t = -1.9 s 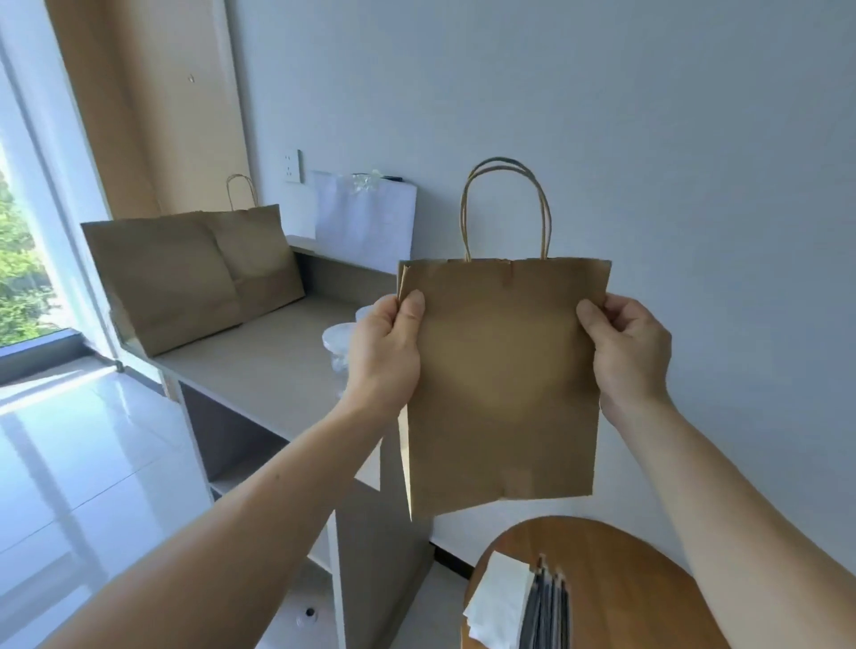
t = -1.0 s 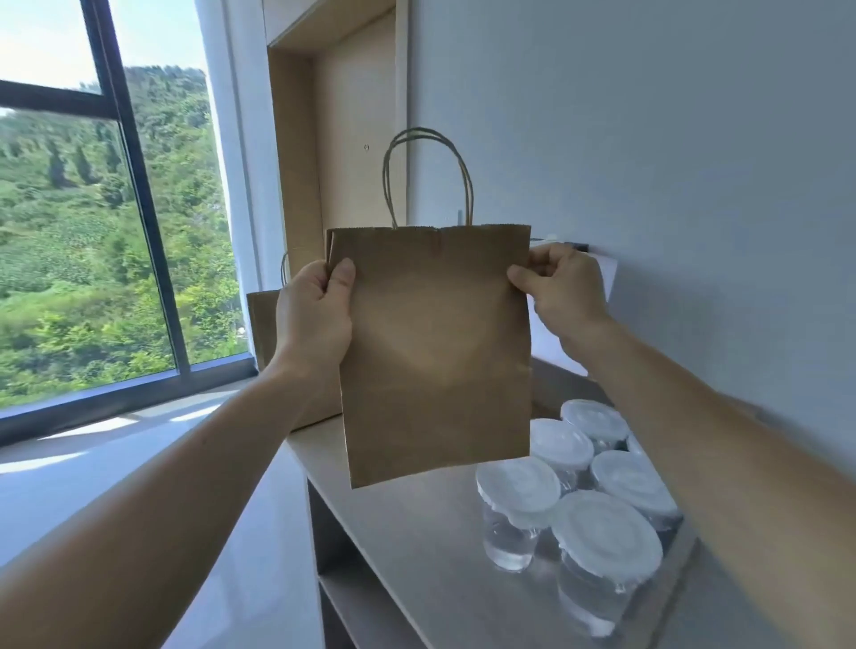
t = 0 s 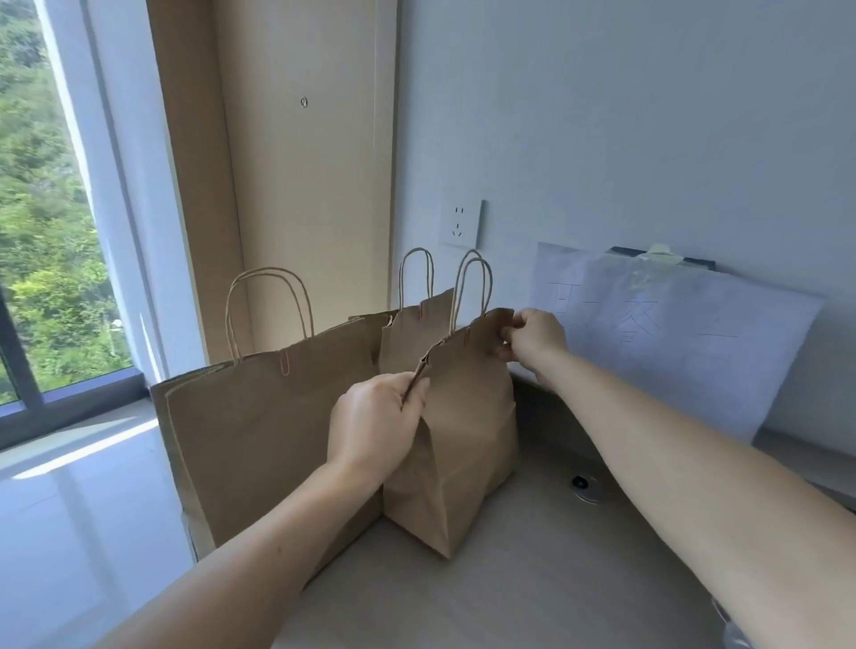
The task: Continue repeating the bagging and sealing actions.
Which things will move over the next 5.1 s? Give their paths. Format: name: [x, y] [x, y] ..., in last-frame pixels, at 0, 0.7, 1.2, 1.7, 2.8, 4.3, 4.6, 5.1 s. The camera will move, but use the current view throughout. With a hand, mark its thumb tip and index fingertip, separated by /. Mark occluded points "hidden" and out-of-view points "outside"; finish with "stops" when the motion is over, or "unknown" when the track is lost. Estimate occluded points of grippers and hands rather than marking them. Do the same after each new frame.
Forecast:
brown paper bag: [457, 431] [470, 428] [444, 392] stops
left hand: [420, 379]/[402, 416] [442, 378]/[436, 363] [619, 432]/[596, 361] outside unknown
right hand: [511, 334]/[502, 333] [519, 326]/[532, 318] [670, 419]/[685, 379] outside unknown

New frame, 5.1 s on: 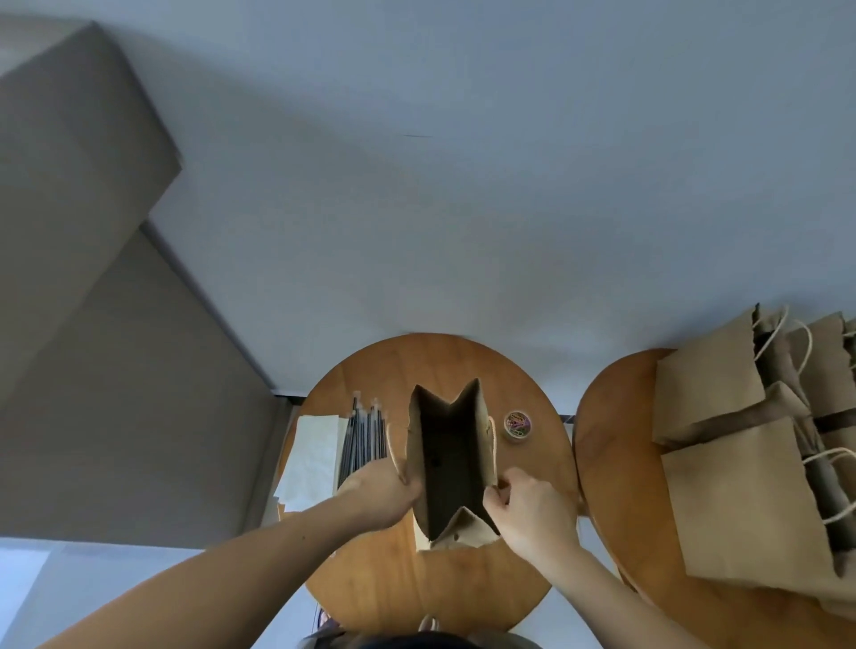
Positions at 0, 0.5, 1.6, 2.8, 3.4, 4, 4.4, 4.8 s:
brown paper bag: [451, 466] [456, 478] [395, 445] [395, 445] [395, 445] [395, 445] [441, 488] [457, 490]
clear lidded plastic cup: outside outside outside outside outside [423, 311] [447, 403] [454, 455]
left hand: [419, 472]/[408, 490] [413, 480]/[402, 483] [245, 256]/[218, 192] outside outside [365, 328]/[359, 273] [424, 513]/[395, 498] [419, 484]/[417, 511]
right hand: [484, 484]/[495, 493] [493, 497]/[502, 494] [317, 256]/[328, 208] outside outside [388, 336]/[421, 233] [434, 429]/[448, 345] [442, 488]/[450, 409]

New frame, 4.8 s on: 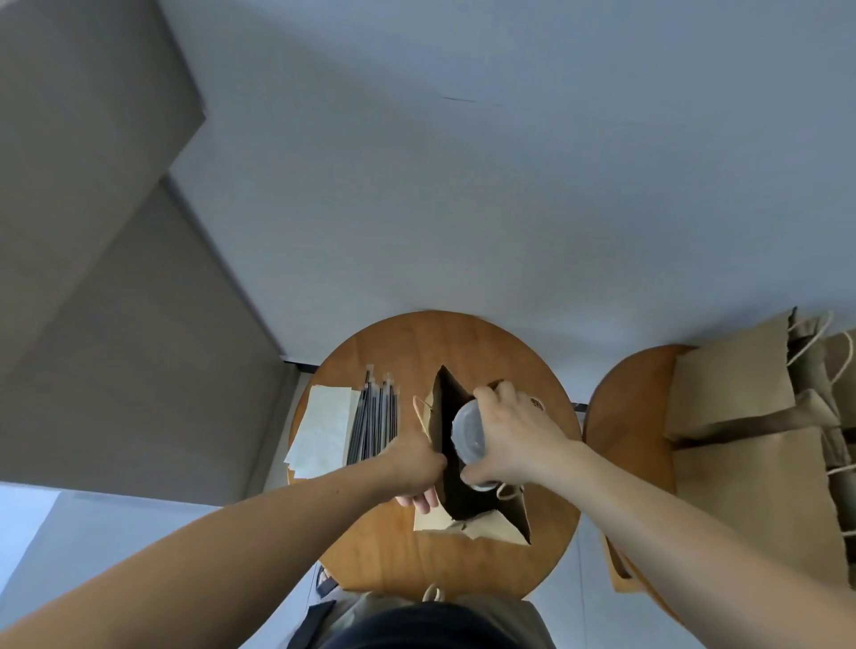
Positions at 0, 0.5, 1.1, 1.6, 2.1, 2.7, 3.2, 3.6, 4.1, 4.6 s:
brown paper bag: [475, 475] [473, 457] [467, 455] [499, 462] [500, 462] [487, 467] stops
clear lidded plastic cup: [473, 439] [455, 453] [432, 468] [474, 468] [459, 466] [480, 468] stops
left hand: [435, 465]/[430, 490] [421, 478]/[429, 499] [398, 475]/[395, 485] [424, 465]/[428, 482] [437, 455]/[432, 466] [442, 469]/[431, 429] [328, 413]/[319, 391] [283, 433]/[279, 427] [289, 433]/[287, 424] [310, 411]/[303, 416]
right hand: [461, 472]/[472, 393] [456, 482]/[458, 418] [427, 484]/[434, 430] [474, 493]/[479, 434] [462, 482]/[461, 431] [491, 455]/[496, 449] [359, 390]/[367, 397] [333, 430]/[344, 435] [350, 426]/[350, 437] [335, 425]/[338, 420]

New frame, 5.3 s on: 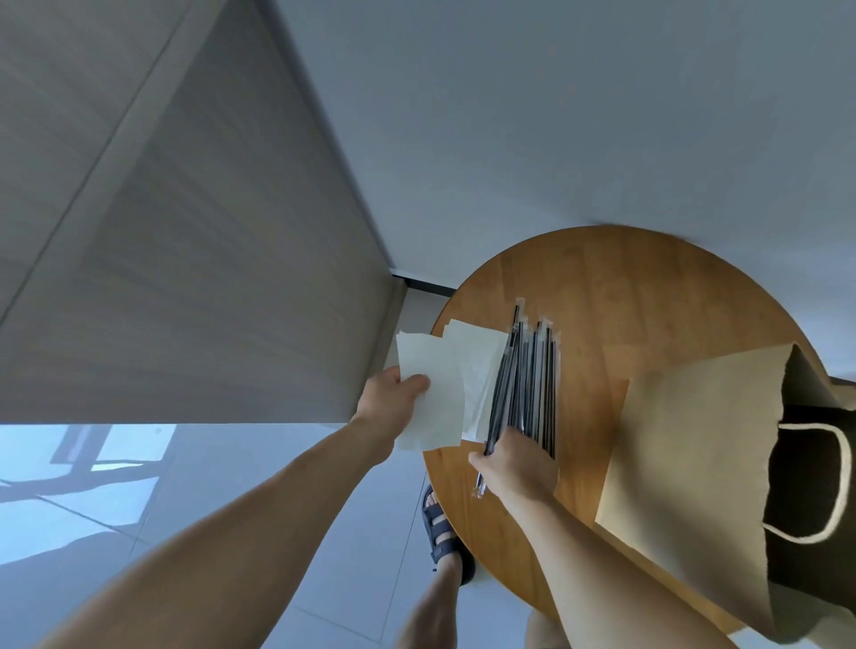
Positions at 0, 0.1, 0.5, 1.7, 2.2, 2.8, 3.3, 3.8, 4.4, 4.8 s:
brown paper bag: [729, 482] [729, 482] [729, 482] [729, 482] [729, 482] [723, 508] [744, 496] [748, 472] [727, 487] [728, 474]
white paper napkin: [431, 391] [433, 395] [449, 398] outside outside outside [831, 459] [699, 462] [789, 539] [800, 519]
wrapped black straw: [500, 399] [503, 398] [513, 397] outside outside outside [841, 427] [703, 463] [793, 540] [791, 525]
left hand: [423, 376]/[424, 376] [425, 379]/[426, 378] [439, 382]/[441, 382] outside outside [845, 580]/[733, 473] [729, 499]/[721, 522] [718, 491]/[707, 512] [753, 484]/[723, 463] [824, 562]/[728, 457]
right hand: [478, 449]/[497, 464] [487, 449]/[498, 466] [501, 444]/[513, 469] outside outside outside [824, 468]/[846, 485] [718, 459]/[702, 457] [777, 417]/[776, 399] outside

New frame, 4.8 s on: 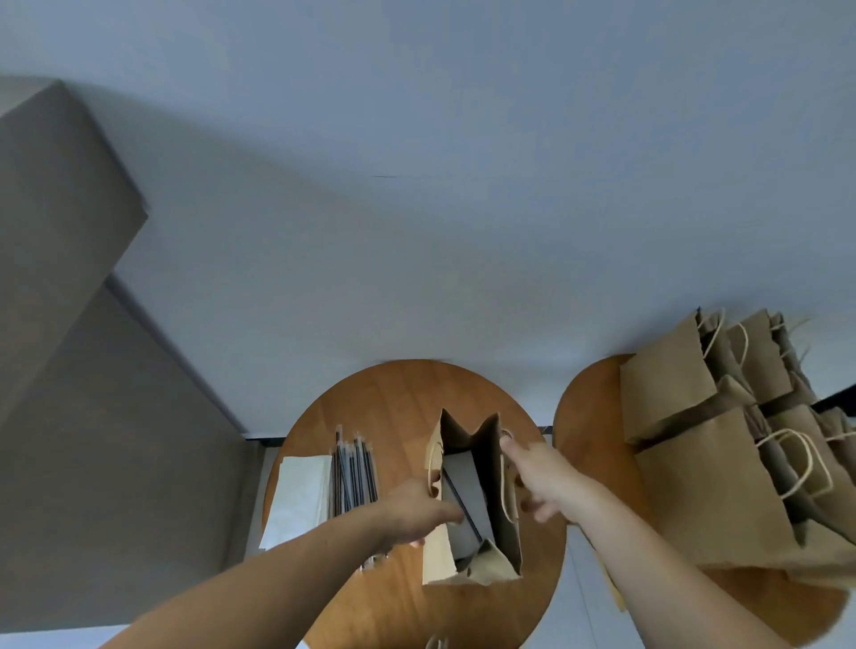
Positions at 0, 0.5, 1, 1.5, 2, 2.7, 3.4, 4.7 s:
left hand: [465, 516]/[439, 483] [494, 538]/[472, 500] [443, 495]/[456, 501] [462, 472]/[454, 478] [452, 459]/[450, 470] [452, 471]/[451, 475] [451, 474]/[452, 480] [453, 481]/[453, 483]
right hand: [504, 435]/[513, 455] [474, 478]/[460, 484] [489, 474]/[470, 445] [482, 473]/[490, 476] [520, 425]/[519, 440] [504, 433]/[506, 439] [509, 430]/[502, 428] [499, 432]/[497, 429]

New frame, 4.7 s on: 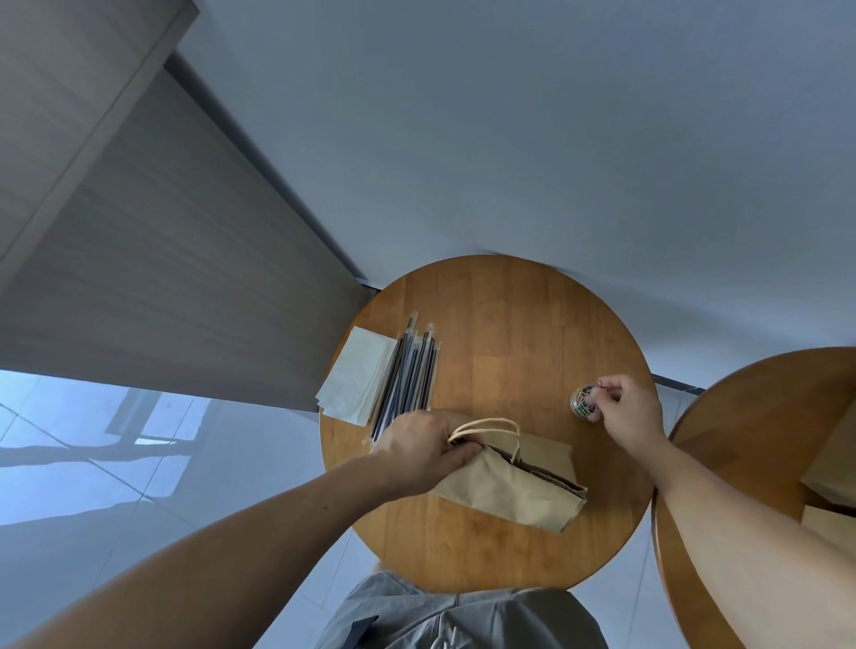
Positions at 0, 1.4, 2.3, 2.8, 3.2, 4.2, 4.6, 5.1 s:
brown paper bag: [511, 479] [473, 492] [480, 499] [481, 501] [470, 498] [486, 473] [444, 413] [74, 348]
red paper clip: [588, 400] [492, 464] hidden hidden [485, 477] [499, 433] [444, 349] outside
left hand: [476, 441]/[479, 442] [487, 454]/[476, 455] [485, 453]/[475, 452] [483, 457]/[449, 475] [473, 459]/[470, 452] [422, 425]/[426, 440] [355, 383]/[361, 391] outside
right hand: [592, 391]/[593, 386] [497, 466]/[493, 456] [499, 459]/[505, 451] [487, 464]/[501, 443] [499, 484]/[510, 473] [575, 462]/[585, 475] [539, 367]/[532, 372] [207, 171]/[213, 154]

